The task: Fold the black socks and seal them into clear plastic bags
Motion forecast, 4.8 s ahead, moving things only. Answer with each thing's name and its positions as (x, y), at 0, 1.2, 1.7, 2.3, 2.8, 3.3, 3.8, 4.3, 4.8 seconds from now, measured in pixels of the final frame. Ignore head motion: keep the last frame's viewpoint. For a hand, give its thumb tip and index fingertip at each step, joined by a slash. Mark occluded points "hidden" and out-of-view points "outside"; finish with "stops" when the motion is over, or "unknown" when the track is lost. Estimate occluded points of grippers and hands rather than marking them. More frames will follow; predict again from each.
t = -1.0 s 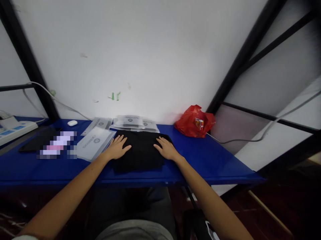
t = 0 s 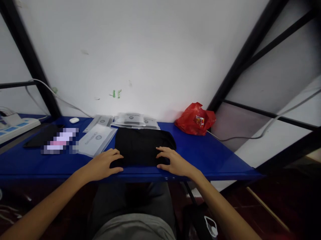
left hand: (122, 167)/(124, 158) (119, 145)/(119, 143) (115, 155)/(121, 153) (116, 144)/(117, 146) (130, 148)/(129, 139) (127, 146)/(125, 139) (126, 145)/(125, 139) (127, 146)/(126, 143) (128, 157)/(121, 157)
right hand: (158, 167)/(156, 159) (154, 145)/(153, 145) (158, 156)/(154, 151) (160, 146)/(156, 147) (142, 152)/(143, 142) (157, 145)/(158, 139) (158, 145)/(158, 139) (160, 145)/(160, 139) (164, 144)/(164, 137)

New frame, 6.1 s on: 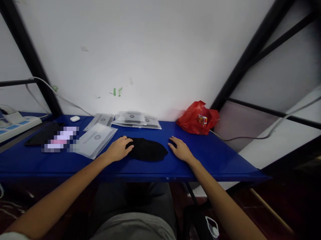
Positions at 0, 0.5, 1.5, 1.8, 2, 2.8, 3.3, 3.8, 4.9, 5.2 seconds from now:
black sock: (143, 149) (134, 147) (134, 147) (141, 148) (144, 146) (133, 150) (131, 149) (140, 145) (172, 148) (165, 146)
frosted plastic zip bag with logo: (95, 139) (95, 139) (95, 139) (95, 139) (95, 139) (95, 139) (95, 139) (94, 138) (135, 141) (136, 141)
left hand: (133, 145)/(134, 142) (123, 144)/(122, 138) (119, 137)/(120, 133) (132, 144)/(137, 141) (151, 158)/(149, 149) (120, 146)/(120, 142) (116, 143)/(121, 140) (105, 142)/(107, 145) (126, 147)/(127, 148) (124, 147)/(125, 148)
right hand: (169, 143)/(168, 138) (133, 150)/(130, 144) (164, 143)/(163, 138) (165, 146)/(165, 141) (166, 146)/(165, 141) (133, 152)/(128, 144) (134, 148)/(130, 140) (139, 146)/(137, 140) (147, 152)/(141, 146) (164, 148)/(164, 146)

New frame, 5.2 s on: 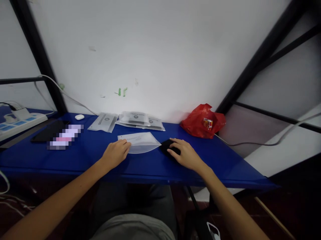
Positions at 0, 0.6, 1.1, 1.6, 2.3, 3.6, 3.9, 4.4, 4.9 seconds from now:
black sock: (170, 148) (173, 150) (170, 147) (170, 148) (148, 150) hidden (140, 152) stops
left hand: (127, 147)/(128, 148) (128, 147)/(130, 148) (131, 145)/(131, 147) (126, 142)/(130, 142) (136, 143)/(136, 147) (137, 149)/(143, 149) (131, 149)/(138, 146) (130, 154)/(135, 149) (124, 158)/(131, 156)
right hand: (168, 150)/(168, 148) (177, 163)/(168, 146) (172, 154)/(169, 140) (180, 154)/(168, 143) (159, 159)/(145, 147) (140, 142)/(131, 138) (141, 148)/(136, 141) (148, 160)/(143, 151) (147, 167)/(145, 157)

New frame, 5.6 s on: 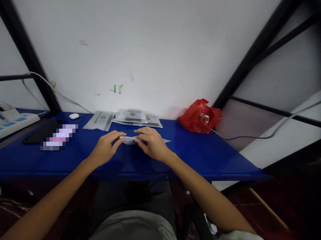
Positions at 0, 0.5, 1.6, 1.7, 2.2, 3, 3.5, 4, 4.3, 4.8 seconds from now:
frosted plastic zip bag with logo: (134, 140) (134, 137) (134, 139) (134, 139) (137, 143) (138, 136) (138, 140) (137, 140) (138, 139) (150, 115)
left hand: (125, 138)/(127, 136) (121, 137)/(124, 138) (122, 140)/(125, 144) (119, 139)/(121, 142) (127, 145)/(129, 144) (122, 138)/(124, 140) (115, 144)/(116, 142) (118, 139)/(118, 144) (119, 138)/(119, 141) (136, 113)/(137, 114)
right hand: (137, 140)/(135, 142) (138, 140)/(136, 140) (140, 145)/(137, 146) (143, 144)/(140, 145) (145, 146)/(142, 146) (158, 142)/(156, 142) (162, 148)/(161, 142) (154, 144)/(155, 148) (157, 143)/(156, 147) (165, 119)/(164, 120)

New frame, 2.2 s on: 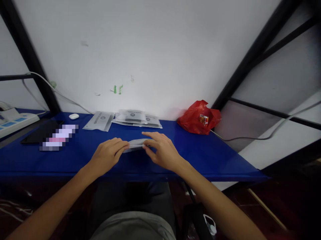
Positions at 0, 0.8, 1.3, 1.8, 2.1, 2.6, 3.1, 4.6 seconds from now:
frosted plastic zip bag with logo: (137, 144) (138, 136) (137, 140) (137, 140) (138, 140) (150, 115) (151, 117) (150, 118)
left hand: (127, 146)/(129, 145) (122, 138)/(123, 140) (115, 145)/(116, 143) (118, 139)/(117, 145) (119, 138)/(119, 142) (136, 113)/(137, 115) (141, 115)/(140, 111) (130, 136)/(127, 132)
right hand: (145, 146)/(142, 146) (158, 142)/(156, 143) (162, 149)/(160, 143) (154, 145)/(155, 149) (156, 144)/(156, 147) (165, 120)/(163, 121) (161, 121)/(160, 117) (151, 137)/(152, 134)

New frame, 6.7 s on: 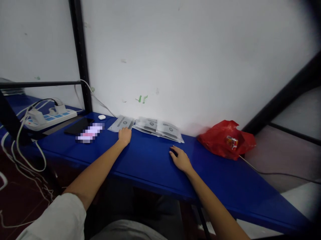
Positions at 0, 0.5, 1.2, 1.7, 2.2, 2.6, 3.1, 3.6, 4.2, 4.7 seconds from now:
frosted plastic zip bag with logo: (122, 124) (122, 124) (115, 134) (120, 140) (126, 145) (138, 146) (138, 149) (138, 142) (143, 142) (147, 141)
left hand: (130, 132)/(130, 133) (129, 132)/(130, 132) (125, 144)/(126, 143) (129, 141)/(122, 136) (138, 140)/(131, 137) (152, 150)/(153, 146) (151, 161)/(154, 160) (150, 150)/(152, 152) (157, 153)/(159, 153) (152, 149)/(150, 149)
right hand: (170, 151)/(169, 147) (170, 151)/(170, 148) (171, 151)/(169, 148) (170, 151)/(170, 148) (170, 152)/(169, 148) (171, 149)/(167, 147) (166, 152)/(163, 149) (165, 155)/(162, 149) (165, 153)/(161, 152) (167, 152)/(163, 152)

